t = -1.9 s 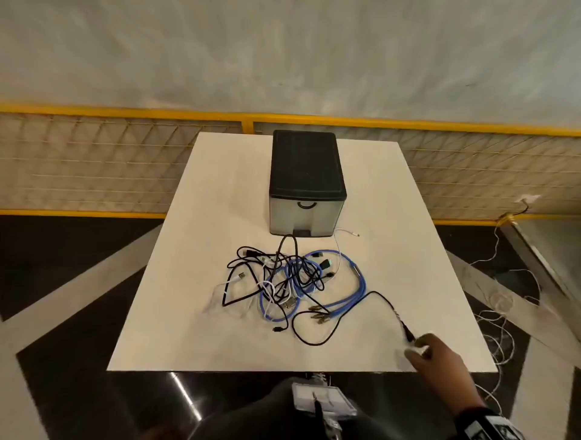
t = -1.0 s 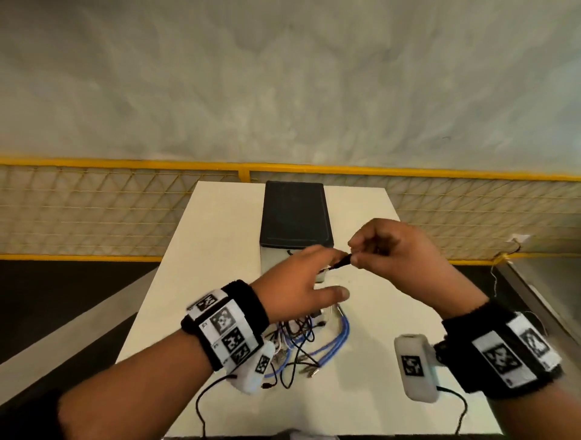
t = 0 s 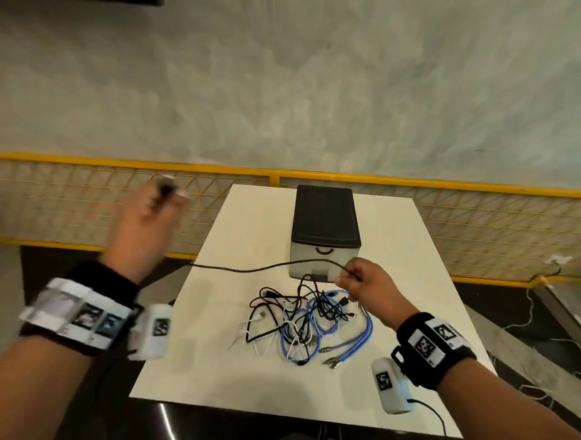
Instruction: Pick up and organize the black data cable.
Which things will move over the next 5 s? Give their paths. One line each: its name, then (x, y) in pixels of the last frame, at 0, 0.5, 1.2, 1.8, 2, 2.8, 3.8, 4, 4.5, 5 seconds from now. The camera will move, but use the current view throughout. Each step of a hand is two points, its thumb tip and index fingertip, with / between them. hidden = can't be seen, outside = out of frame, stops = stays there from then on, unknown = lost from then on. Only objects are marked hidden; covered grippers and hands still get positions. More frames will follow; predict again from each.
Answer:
black USB cable: (268, 267) (326, 253) (314, 242) (273, 200) (318, 251) (286, 230) (240, 273) (206, 284) (321, 240) (229, 275)
thick black cable: (261, 322) (261, 322) (261, 322) (261, 322) (261, 322) (261, 322) (261, 322) (261, 322) (261, 322) (315, 302)
left hand: (186, 192)/(187, 207) (333, 266)/(329, 248) (312, 243)/(310, 219) (252, 177)/(245, 161) (308, 235)/(312, 211) (285, 231)/(276, 207) (220, 204)/(210, 211) (137, 184)/(121, 193) (332, 242)/(317, 249) (297, 268)/(282, 291)
right hand: (336, 280)/(345, 282) (323, 268)/(331, 271) (322, 245)/(317, 245) (337, 260)/(331, 266) (327, 255)/(318, 252) (324, 259)/(324, 269) (349, 275)/(344, 272) (358, 292)/(354, 289) (315, 313)/(310, 316) (299, 327)/(296, 325)

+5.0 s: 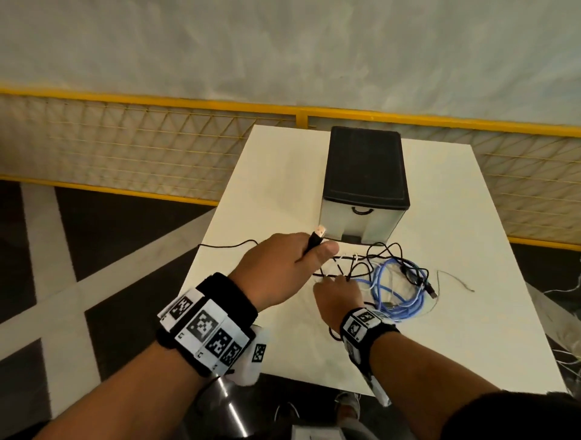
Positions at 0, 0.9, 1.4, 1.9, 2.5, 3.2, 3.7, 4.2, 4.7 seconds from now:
black USB cable: (250, 241) (269, 242) (268, 237) (268, 245) (270, 243) (280, 270) (282, 265) (288, 270) (305, 275)
thick black cable: (350, 272) outside hidden hidden hidden hidden hidden hidden hidden
left hand: (335, 242)/(314, 265) (402, 188)/(394, 205) (384, 224)/(389, 244) (363, 283)/(353, 301) (399, 251)/(382, 246) (313, 368)/(300, 351) (388, 273)/(393, 266) (298, 358)/(272, 345) (302, 182)/(274, 197)
right hand: (327, 294)/(324, 291) (435, 193)/(429, 210) (392, 219)/(375, 235) (392, 229)/(390, 228) (374, 232)/(361, 229) (412, 230)/(404, 230) (376, 238)/(364, 241) (399, 235)/(383, 231) (398, 243)/(387, 240)

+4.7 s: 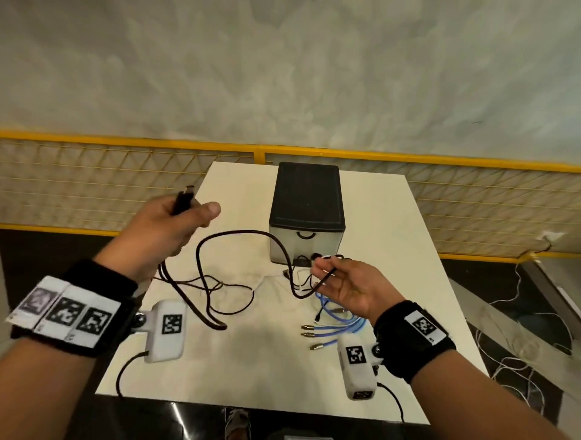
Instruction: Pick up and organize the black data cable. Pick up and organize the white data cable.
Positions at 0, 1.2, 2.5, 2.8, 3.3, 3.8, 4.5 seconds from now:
black USB cable: (231, 290) (210, 300) (259, 255) (268, 275) (246, 257) (268, 273) (222, 280)
thick black cable: (231, 236) (167, 293) (244, 278) (246, 287) (232, 249) (247, 295) (195, 304)
white USB cable: (271, 279) (271, 279) (270, 189) (267, 191) (269, 204) (306, 253) (322, 270)
left hand: (220, 208)/(206, 224) (169, 225)/(161, 232) (281, 230)/(274, 231) (282, 228)/(277, 231) (211, 179)/(210, 180) (258, 212)/(250, 224) (322, 287)/(325, 283)
right hand: (332, 261)/(323, 259) (320, 265)/(313, 272) (291, 257)/(294, 241) (264, 247)/(263, 248) (316, 263)/(322, 271) (341, 247)/(336, 249) (323, 248)/(313, 250)

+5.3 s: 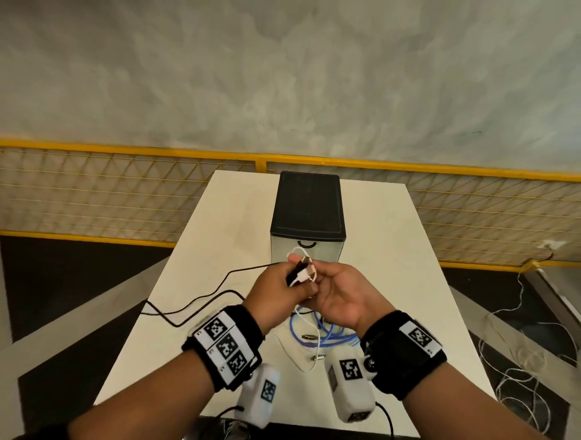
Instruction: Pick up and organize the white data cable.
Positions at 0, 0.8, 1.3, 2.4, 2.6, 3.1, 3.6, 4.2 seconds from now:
black USB cable: (222, 281) (215, 312) (162, 327) (179, 321) (155, 325) (178, 323) (151, 322) (162, 321)
thick black cable: (186, 319) (146, 290) (274, 271) (268, 338) (266, 262) (283, 350) (279, 246) (289, 247)
white USB cable: (309, 277) (152, 253) (286, 280) (279, 346) (276, 264) (290, 360) (287, 246) (300, 246)
thin white cable: (292, 324) (292, 324) (292, 324) (337, 275) (312, 294) (324, 295) (316, 264) (325, 298)
left hand: (318, 286)/(319, 277) (167, 243)/(158, 250) (291, 281)/(277, 281) (281, 356)/(268, 351) (289, 269)/(281, 271) (294, 370)/(277, 363) (296, 244)/(300, 257) (306, 244)/(313, 240)
right hand: (309, 265)/(290, 262) (352, 258)/(344, 264) (355, 280)/(347, 284) (354, 248)/(343, 249) (333, 265)/(322, 267) (335, 257)/(328, 257) (312, 268)/(300, 264) (315, 273)/(315, 271)

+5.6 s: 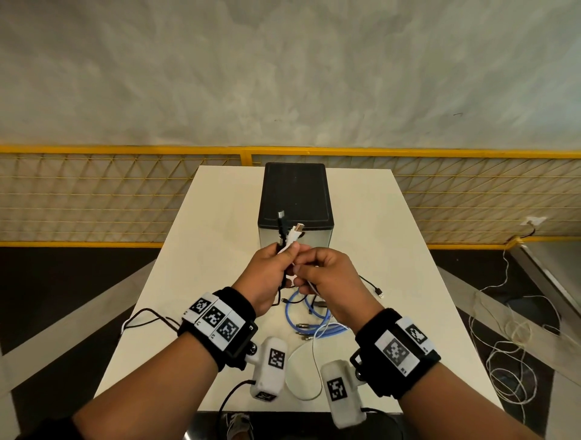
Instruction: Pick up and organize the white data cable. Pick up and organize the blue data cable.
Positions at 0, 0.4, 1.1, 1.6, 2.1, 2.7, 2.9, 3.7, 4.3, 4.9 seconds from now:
black USB cable: (150, 318) (135, 318) (133, 327) (139, 329) (145, 320) (144, 330) (123, 333) (113, 340) (149, 339) (151, 314)
thick black cable: (281, 231) (230, 207) (253, 236) (255, 281) (273, 236) (274, 262) (212, 263) (182, 244) (259, 251) (262, 219)
white USB cable: (293, 237) (243, 213) (266, 251) (251, 292) (276, 263) (274, 273) (212, 316) (185, 253) (255, 263) (265, 232)
thin white cable: (318, 340) (300, 267) (300, 303) (315, 278) (323, 290) (305, 298) (301, 262) (169, 267) (256, 291) (276, 265)
thin black cable: (365, 283) (365, 283) (365, 283) (365, 283) (365, 283) (365, 283) (365, 283) (310, 271) (292, 261) (294, 275)
left hand: (296, 243)/(309, 249) (252, 218)/(267, 232) (275, 257)/(270, 269) (266, 314)/(250, 309) (295, 268)/(285, 270) (285, 289)/(283, 291) (231, 279)/(234, 281) (198, 249)/(192, 270) (268, 260)/(278, 268) (280, 231)/(293, 236)
right hand: (297, 268)/(294, 265) (318, 266)/(320, 291) (305, 264)/(297, 266) (345, 247)/(341, 245) (304, 270)/(295, 267) (307, 262)/(302, 267) (359, 252)/(354, 250) (293, 296)/(287, 292) (287, 284)/(285, 278) (319, 243)/(314, 263)

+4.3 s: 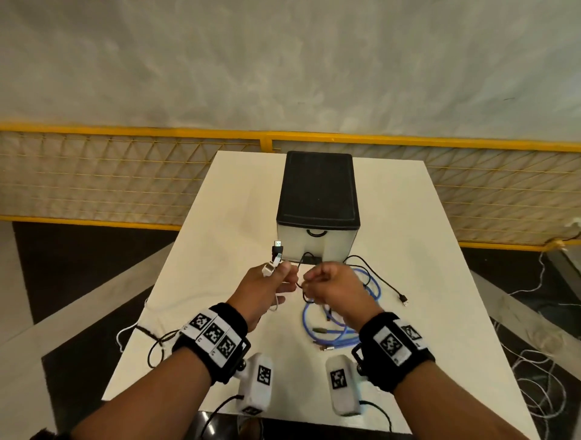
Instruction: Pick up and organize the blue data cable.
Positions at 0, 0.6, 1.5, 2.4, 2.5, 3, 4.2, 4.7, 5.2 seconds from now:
black USB cable: (159, 343) (160, 321) (140, 342) (146, 326) (151, 326) (161, 324) (145, 316) stops
thick black cable: (277, 252) (282, 219) (267, 244) (227, 246) (232, 252) (245, 258) (278, 214) (201, 202) (254, 221)
white USB cable: (272, 265) (285, 234) (257, 257) (219, 264) (225, 269) (240, 277) (278, 236) (201, 225) (257, 245)
thin white cable: (272, 295) (296, 272) hidden hidden hidden hidden hidden hidden hidden
thin black cable: (313, 268) (334, 310) (297, 310) (240, 321) (246, 318) (244, 298) (297, 342) (244, 290) (289, 319)
blue data cable: (338, 318) (338, 318) (338, 318) (338, 318) (322, 320) (317, 308) (361, 369) (372, 342) (373, 357)
left hand: (286, 262)/(298, 271) (301, 234)/(316, 241) (282, 254)/(284, 268) (249, 251)/(244, 268) (254, 257)/(248, 277) (262, 266)/(255, 284) (300, 230)/(303, 239) (229, 208)/(235, 215) (274, 235)/(279, 240)
right hand: (306, 289)/(304, 282) (346, 249)/(338, 271) (326, 266)/(320, 265) (336, 297)/(331, 303) (333, 302)/(331, 309) (325, 299)/(322, 293) (317, 286)/(321, 286) (378, 289)/(371, 295) (345, 278)/(346, 261)

